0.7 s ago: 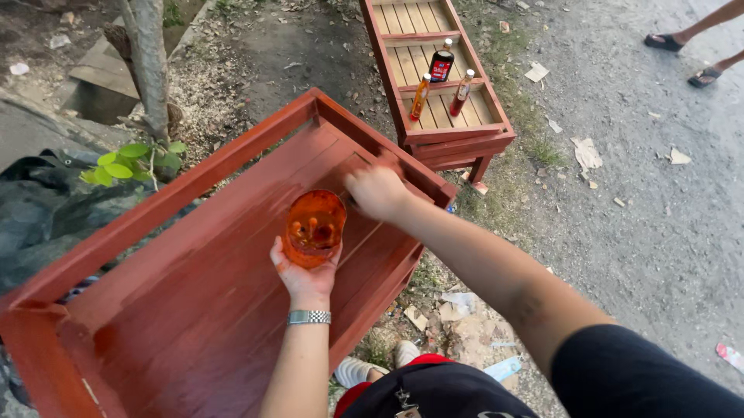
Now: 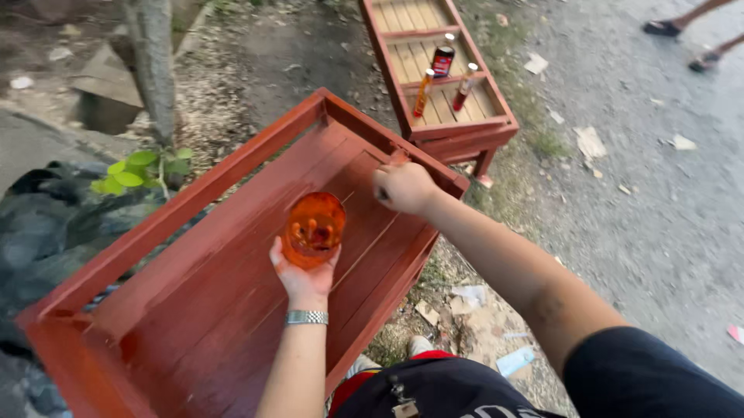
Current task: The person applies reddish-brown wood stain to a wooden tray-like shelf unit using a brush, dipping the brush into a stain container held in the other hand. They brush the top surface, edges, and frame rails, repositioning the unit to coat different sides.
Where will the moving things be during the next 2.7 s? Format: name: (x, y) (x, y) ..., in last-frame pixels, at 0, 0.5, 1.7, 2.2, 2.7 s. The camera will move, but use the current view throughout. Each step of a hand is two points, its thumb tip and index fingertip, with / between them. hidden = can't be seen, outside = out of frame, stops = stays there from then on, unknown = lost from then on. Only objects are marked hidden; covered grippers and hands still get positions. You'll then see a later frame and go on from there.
clear cup of orange-red stain: (314, 229) (311, 223) (324, 214) (337, 214) (337, 211)
paintbrush: (393, 170) (404, 181) (449, 202) (439, 225) (434, 224)
left hand: (275, 239)/(296, 219) (271, 228)/(295, 212) (288, 220)/(308, 205) (301, 216)/(323, 203) (302, 213)/(324, 201)
right hand: (382, 196)/(382, 189) (391, 205)/(398, 204) (427, 218)/(434, 224) (441, 246)/(442, 225) (436, 249)/(437, 242)

